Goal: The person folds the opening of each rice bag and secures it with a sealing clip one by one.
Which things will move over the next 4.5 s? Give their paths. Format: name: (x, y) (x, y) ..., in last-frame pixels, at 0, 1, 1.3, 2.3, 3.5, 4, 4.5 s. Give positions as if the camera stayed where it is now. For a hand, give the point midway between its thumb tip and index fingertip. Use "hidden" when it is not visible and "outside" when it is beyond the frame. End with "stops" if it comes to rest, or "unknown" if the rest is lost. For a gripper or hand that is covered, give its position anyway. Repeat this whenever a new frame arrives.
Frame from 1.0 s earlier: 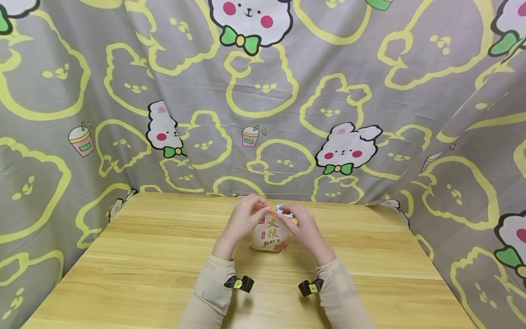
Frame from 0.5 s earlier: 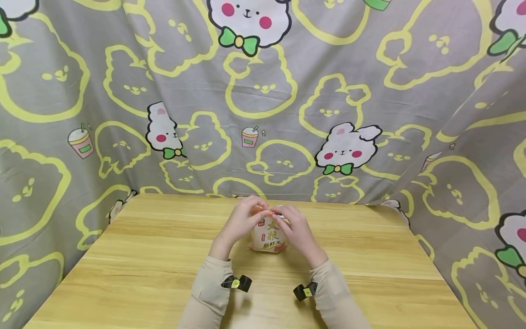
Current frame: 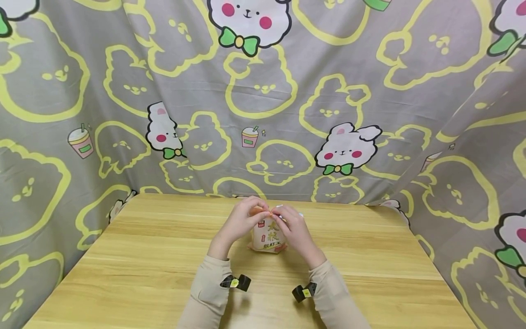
right hand: (271, 217) (273, 218) (274, 219) (277, 220) (288, 227) (290, 229) (287, 226)

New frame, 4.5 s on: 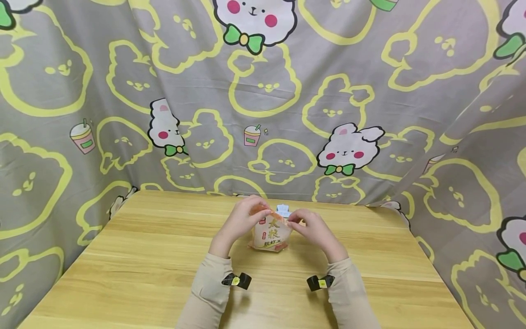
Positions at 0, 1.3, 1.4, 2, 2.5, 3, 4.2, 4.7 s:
right hand: (288, 225) (274, 217) (274, 217) (275, 217) (279, 218) (284, 220) (291, 228) (291, 228)

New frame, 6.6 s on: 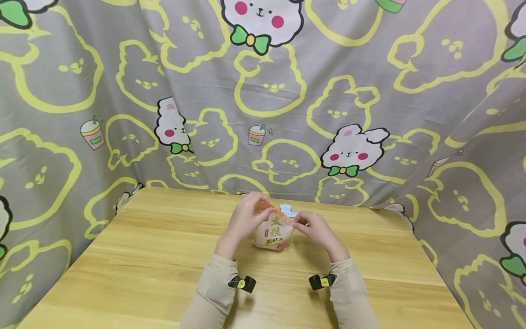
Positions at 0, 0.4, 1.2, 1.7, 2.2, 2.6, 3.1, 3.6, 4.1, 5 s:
right hand: (293, 227) (294, 227) (302, 216) (301, 208) (297, 204) (296, 202) (291, 206) stops

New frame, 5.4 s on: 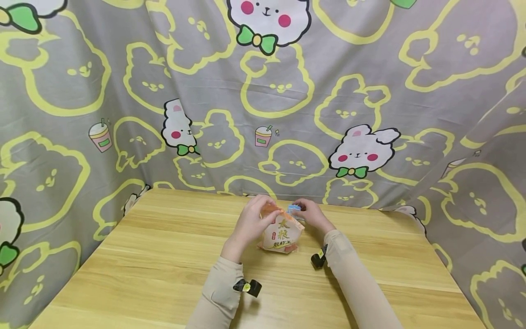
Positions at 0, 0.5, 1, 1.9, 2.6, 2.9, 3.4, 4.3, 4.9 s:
blue sealing clip: (294, 211) (294, 211) (296, 210) (307, 212) (311, 212) (312, 212) (317, 213) (326, 218) (326, 222)
right hand: (293, 209) (295, 210) (298, 209) (312, 207) (316, 208) (318, 208) (322, 211) (329, 213) (328, 218)

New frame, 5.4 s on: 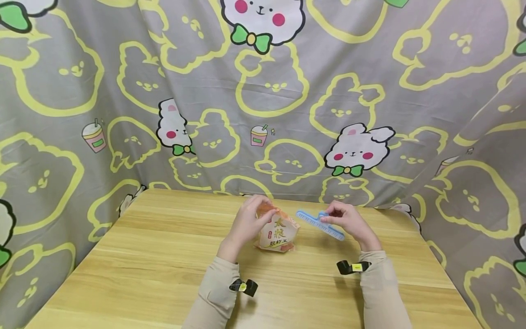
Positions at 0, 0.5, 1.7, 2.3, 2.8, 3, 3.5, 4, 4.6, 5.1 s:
blue sealing clip: (321, 223) (319, 224) (311, 226) (306, 226) stops
right hand: (325, 220) (324, 221) (315, 222) (310, 221) (310, 221) (309, 221) (308, 221) (307, 221) (302, 220) (307, 224)

